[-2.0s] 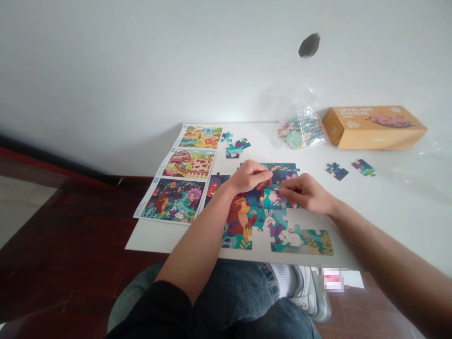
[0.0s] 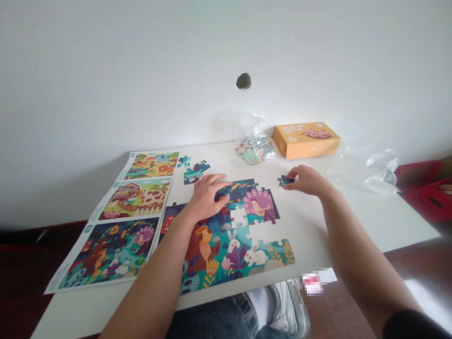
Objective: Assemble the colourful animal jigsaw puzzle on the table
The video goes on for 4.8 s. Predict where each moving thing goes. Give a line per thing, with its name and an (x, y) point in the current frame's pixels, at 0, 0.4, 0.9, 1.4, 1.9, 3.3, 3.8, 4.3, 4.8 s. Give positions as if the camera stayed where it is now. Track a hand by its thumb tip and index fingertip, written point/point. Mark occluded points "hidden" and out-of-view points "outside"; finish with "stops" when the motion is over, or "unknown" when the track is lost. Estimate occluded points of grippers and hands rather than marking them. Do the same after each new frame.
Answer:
dark blue puzzle piece: (287, 181) (278, 176) (238, 191) (238, 204) (238, 209) (241, 213) (259, 227) (261, 230) (261, 230)
left hand: (227, 195)/(231, 185) (227, 194)/(231, 185) (233, 195)/(237, 181) (232, 198)/(239, 193) (233, 198)/(239, 198) (240, 209)/(237, 211) (235, 201)/(233, 210) stops
right hand: (285, 187)/(289, 180) (279, 178)/(281, 172) (241, 196)/(242, 196) (243, 197)/(246, 202) (246, 202)/(253, 209) (242, 216)/(248, 208) (257, 226)/(260, 223) (259, 238)/(257, 226) (259, 236)/(256, 223)

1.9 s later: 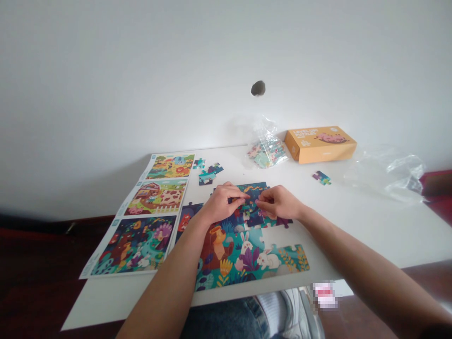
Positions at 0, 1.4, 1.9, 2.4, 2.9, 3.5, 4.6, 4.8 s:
dark blue puzzle piece: (251, 211) (254, 214) (272, 229) (275, 233) (274, 233) (252, 203) (204, 179) (194, 189)
left hand: (246, 200)/(252, 200) (253, 211)/(250, 213) (249, 202)/(246, 212) (248, 203)/(246, 212) (248, 204)/(247, 212) (250, 203)/(253, 198) (201, 176)/(199, 175) (193, 186)/(191, 177)
right hand: (258, 204)/(266, 211) (255, 218)/(260, 210) (270, 228)/(273, 225) (272, 241)/(269, 229) (272, 239)/(269, 225) (255, 202)/(253, 204) stops

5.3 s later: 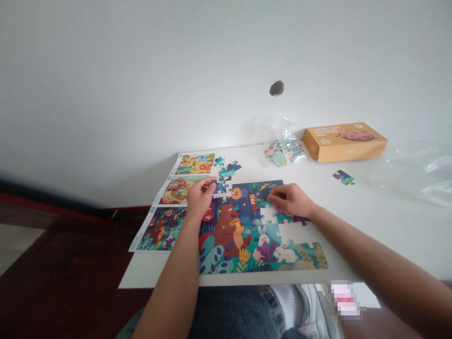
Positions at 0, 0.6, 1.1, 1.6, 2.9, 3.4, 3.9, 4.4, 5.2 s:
dark blue puzzle piece: (220, 186) (222, 194) (257, 200) (291, 172) (281, 176) stops
purple and green puzzle piece: (344, 178) (344, 178) (344, 178) (344, 178) (336, 178) (318, 208) (316, 234) stops
left hand: (215, 185)/(216, 180) (220, 188)/(223, 183) (250, 201)/(250, 197) (248, 202)/(252, 201) stops
right hand: (269, 197)/(273, 204) (269, 197)/(273, 204) (262, 206)/(261, 199) (296, 172)/(297, 177) (330, 182)/(341, 181) (321, 212)/(318, 207) (314, 238)/(305, 231) (311, 236)/(303, 231) (311, 235)/(305, 227)

